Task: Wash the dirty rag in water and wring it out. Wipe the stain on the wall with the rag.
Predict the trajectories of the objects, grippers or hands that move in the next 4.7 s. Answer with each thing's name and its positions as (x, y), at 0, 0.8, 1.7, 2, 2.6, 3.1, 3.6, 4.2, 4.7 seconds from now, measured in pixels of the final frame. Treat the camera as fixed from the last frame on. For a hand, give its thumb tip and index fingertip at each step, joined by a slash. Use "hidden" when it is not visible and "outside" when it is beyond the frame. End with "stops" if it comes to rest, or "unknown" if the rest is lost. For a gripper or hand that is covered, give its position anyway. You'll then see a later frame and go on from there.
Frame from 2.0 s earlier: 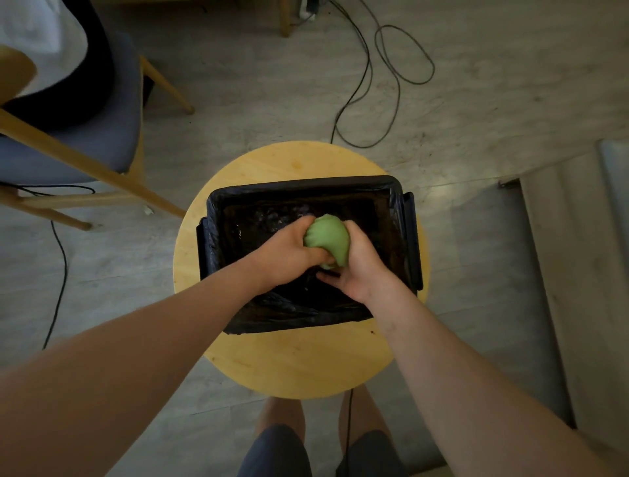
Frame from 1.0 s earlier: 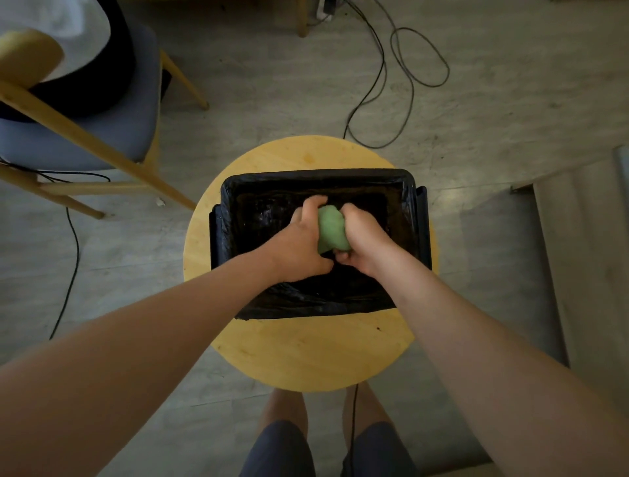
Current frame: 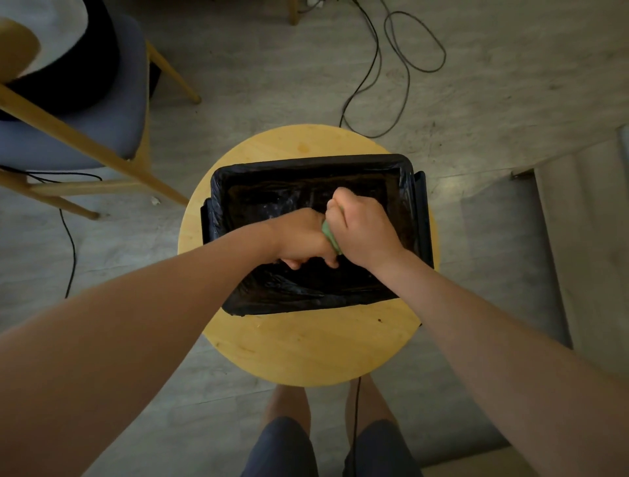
green rag: (330, 236) (342, 225) (333, 227) (315, 199) (323, 231) (324, 225) (624, 238) hidden hidden
left hand: (331, 262)/(327, 252) (339, 177)/(328, 213) (326, 192)/(326, 203) (322, 194)/(334, 174) (329, 205)/(337, 210) (326, 209)/(337, 219) outside unknown
right hand: (333, 200)/(339, 214) (337, 200)/(325, 214) (333, 205)/(326, 224) (329, 200)/(317, 209) (325, 185)/(331, 208) (339, 188)/(341, 204) outside unknown

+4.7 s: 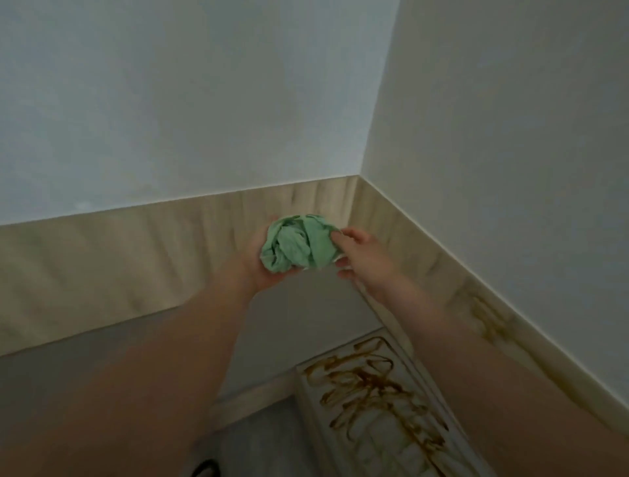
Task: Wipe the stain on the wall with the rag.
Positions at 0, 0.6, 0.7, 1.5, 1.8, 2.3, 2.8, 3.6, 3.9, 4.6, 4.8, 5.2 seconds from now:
green rag: (300, 243) (332, 210) (345, 215) (466, 243) (474, 260) (440, 287) (439, 289) (449, 291) (456, 310) (496, 325) (457, 303) (443, 328)
left hand: (279, 222)/(312, 227) (333, 192)/(346, 205) (347, 197)/(356, 207) (476, 198)/(470, 220) (499, 238)/(493, 246) (456, 273)/(452, 281) (454, 273)/(450, 277) (465, 293)/(467, 296) (460, 277)/(458, 289) (432, 263)/(460, 261) (434, 265)/(461, 260) (442, 277)/(465, 262)
right hand: (331, 232)/(331, 238) (344, 206)/(353, 213) (366, 214)/(366, 219) (482, 263)/(479, 266) (511, 296)/(514, 303) (468, 283)/(450, 281) (444, 293)/(454, 295) (479, 311)/(459, 310) (483, 322)/(468, 310) (507, 317)/(495, 307) (494, 316)/(477, 306) (461, 326)/(456, 320)

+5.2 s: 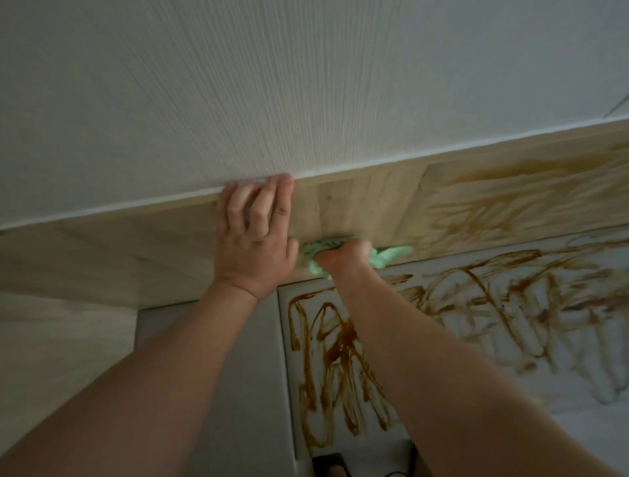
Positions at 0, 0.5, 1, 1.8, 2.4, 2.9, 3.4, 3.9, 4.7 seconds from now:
green rag: (344, 252) (341, 264) (347, 271) (432, 209) (447, 244) (487, 247) (484, 267) (484, 266) (513, 235)
left hand: (281, 227)/(277, 170) (289, 223)/(280, 173) (287, 219)/(282, 173) (296, 257)/(281, 184) (437, 222)/(417, 215) (487, 171)/(491, 208) (442, 236)/(444, 189) (475, 229)/(484, 239) (487, 199)/(491, 223)
right hand: (356, 229)/(334, 222) (343, 245)/(322, 237) (350, 257)/(331, 247) (444, 186)/(410, 190) (437, 268)/(433, 248) (522, 252)/(512, 272) (542, 233)/(539, 249) (527, 230)/(510, 228) (558, 233)/(521, 215)

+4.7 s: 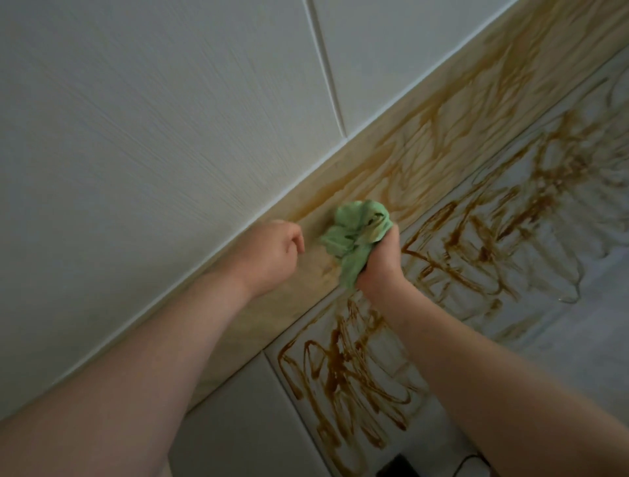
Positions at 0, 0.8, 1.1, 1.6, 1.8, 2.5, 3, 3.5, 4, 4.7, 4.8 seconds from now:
green rag: (356, 236) (290, 239) (370, 168) (313, 265) (347, 248) (354, 264) (390, 204) (370, 212) (378, 174) (409, 155) (434, 126)
left hand: (286, 241)/(302, 254) (244, 242)/(247, 220) (292, 219)/(302, 184) (302, 217)/(318, 174) (302, 218)/(321, 176) (305, 219)/(321, 177) (303, 219)/(319, 176) (300, 220)/(317, 177) (300, 218)/(317, 176) (407, 138)/(435, 77) (419, 131)/(447, 63)
right hand: (380, 219)/(355, 218) (270, 236)/(303, 228) (360, 168)/(384, 164) (325, 248)/(315, 259) (363, 237)/(349, 246) (362, 262)/(356, 271) (394, 200)/(395, 209) (366, 205)/(383, 212) (366, 175)/(395, 170) (393, 144)/(420, 143) (419, 111)/(451, 110)

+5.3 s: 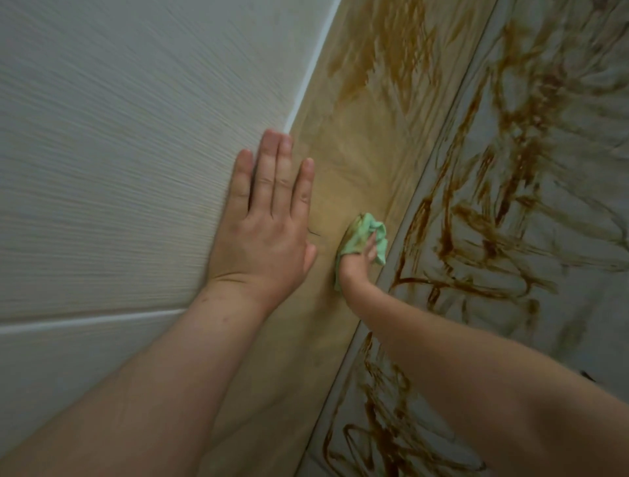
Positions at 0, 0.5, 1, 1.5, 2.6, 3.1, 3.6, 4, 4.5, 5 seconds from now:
green rag: (362, 241) (384, 206) (368, 285) (401, 179) (397, 67) (396, 101) (369, 171) (471, 111) outside (402, 62)
left hand: (318, 229)/(306, 149) (317, 229)/(308, 149) (314, 229)/(311, 152) (312, 226)/(308, 150) (308, 223)/(304, 151) (313, 226)/(304, 152) (304, 217)/(299, 152) (329, 222)/(305, 140) (358, 27)/outside outside
right hand: (356, 231)/(375, 232) (371, 210)/(393, 200) (379, 273)/(372, 281) (412, 173)/(407, 184) (379, 73)/(411, 62) (392, 99)/(413, 98) (366, 125)/(358, 168) (493, 32)/(425, 104) outside (374, 62)/(412, 34)

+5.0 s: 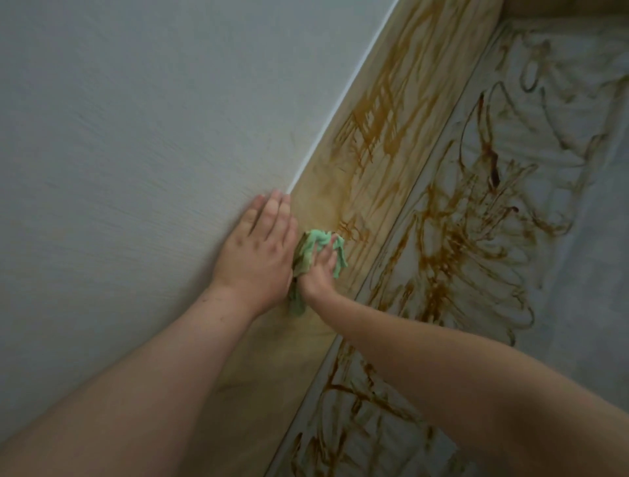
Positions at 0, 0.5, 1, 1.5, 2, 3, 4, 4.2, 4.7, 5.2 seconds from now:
green rag: (317, 256) (344, 243) (360, 221) (363, 257) (352, 289) (383, 223) (383, 164) (379, 161) (363, 201) (406, 200)
left hand: (292, 253)/(292, 202) (317, 238)/(315, 180) (314, 246)/(317, 185) (316, 246)/(319, 186) (314, 245)/(319, 188) (314, 244)/(317, 185) (305, 240)/(306, 183) (307, 240)/(308, 183) (309, 242)/(308, 182) (342, 208)/(335, 199)
right hand: (295, 257)/(328, 234) (332, 244)/(356, 235) (349, 222)/(370, 214) (374, 249)/(370, 263) (363, 273)/(352, 295) (391, 210)/(392, 222) (384, 159)/(390, 171) (375, 165)/(391, 153) (372, 188)/(365, 197) (399, 176)/(379, 198)

